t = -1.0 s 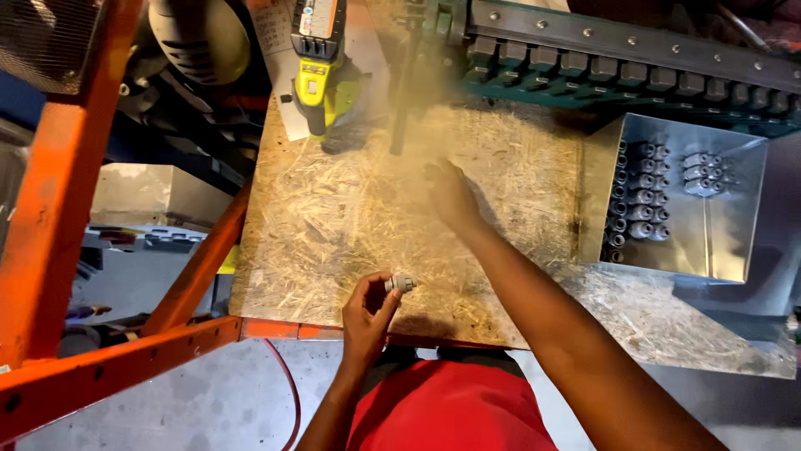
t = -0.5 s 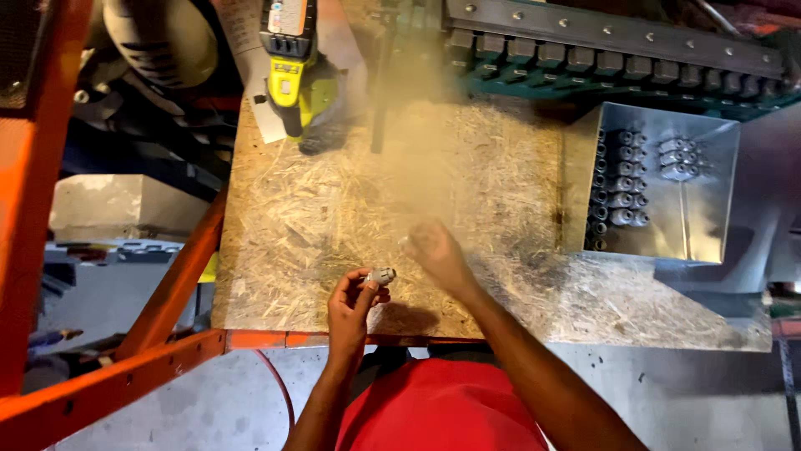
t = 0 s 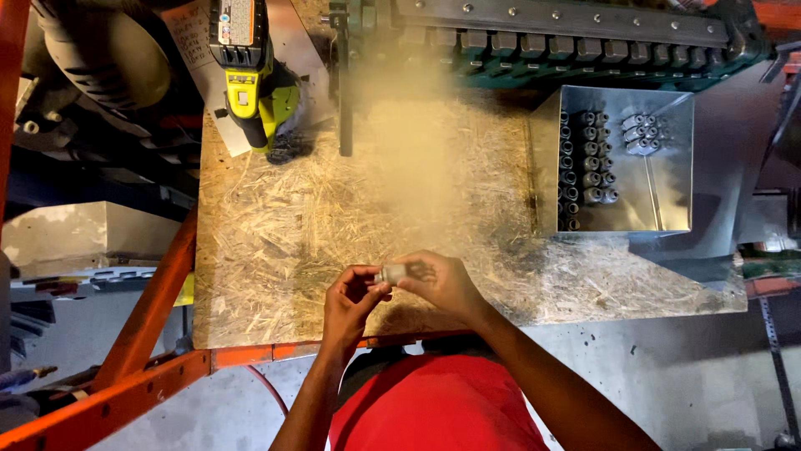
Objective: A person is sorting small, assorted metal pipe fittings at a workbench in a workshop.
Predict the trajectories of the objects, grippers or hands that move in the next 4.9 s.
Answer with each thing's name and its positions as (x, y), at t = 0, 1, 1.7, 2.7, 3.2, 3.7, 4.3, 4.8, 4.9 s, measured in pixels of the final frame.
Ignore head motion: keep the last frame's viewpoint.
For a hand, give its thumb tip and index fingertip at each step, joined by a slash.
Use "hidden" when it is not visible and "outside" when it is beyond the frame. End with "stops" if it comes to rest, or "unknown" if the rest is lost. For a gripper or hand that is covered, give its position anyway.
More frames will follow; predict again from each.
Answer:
silver metal pipe fitting: (392, 272) (426, 282) (439, 295) (469, 297) (501, 297) (528, 289) (548, 288) (568, 290) (574, 294)
small metal fitting nut: (412, 269) (445, 280) (454, 296) (488, 298) (519, 300) (545, 292) hidden hidden hidden
left hand: (389, 285)/(380, 271) (420, 294)/(413, 277) (431, 306)/(425, 290) (465, 309)/(458, 294) (495, 305)/(487, 292) (522, 295)/(515, 282) (561, 296)/(549, 279) (580, 297)/(568, 282) (589, 302)/(579, 286)
right hand: (395, 284)/(398, 266) (442, 283)/(437, 277) (451, 295)/(448, 295) (479, 306)/(478, 290) (507, 309)/(506, 282) (537, 297)/(533, 284) (558, 279)/(538, 296) (571, 284)/(559, 293) (576, 280)/(561, 302)

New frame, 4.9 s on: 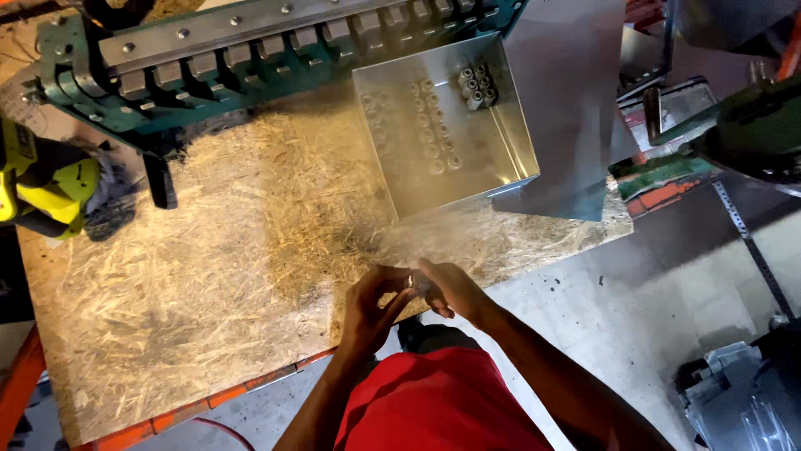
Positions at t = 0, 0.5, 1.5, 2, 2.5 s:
silver metal pipe fitting: (417, 281) (428, 270) (444, 235) (462, 177) (453, 180)
left hand: (418, 290)/(410, 274) (433, 279)/(425, 266) (416, 261)/(402, 240) (388, 279)/(380, 261) (371, 286)/(369, 274)
right hand: (422, 264)/(420, 288) (434, 280)/(427, 263) (428, 241)/(432, 231) (455, 186)/(462, 177) (449, 182)/(461, 181)

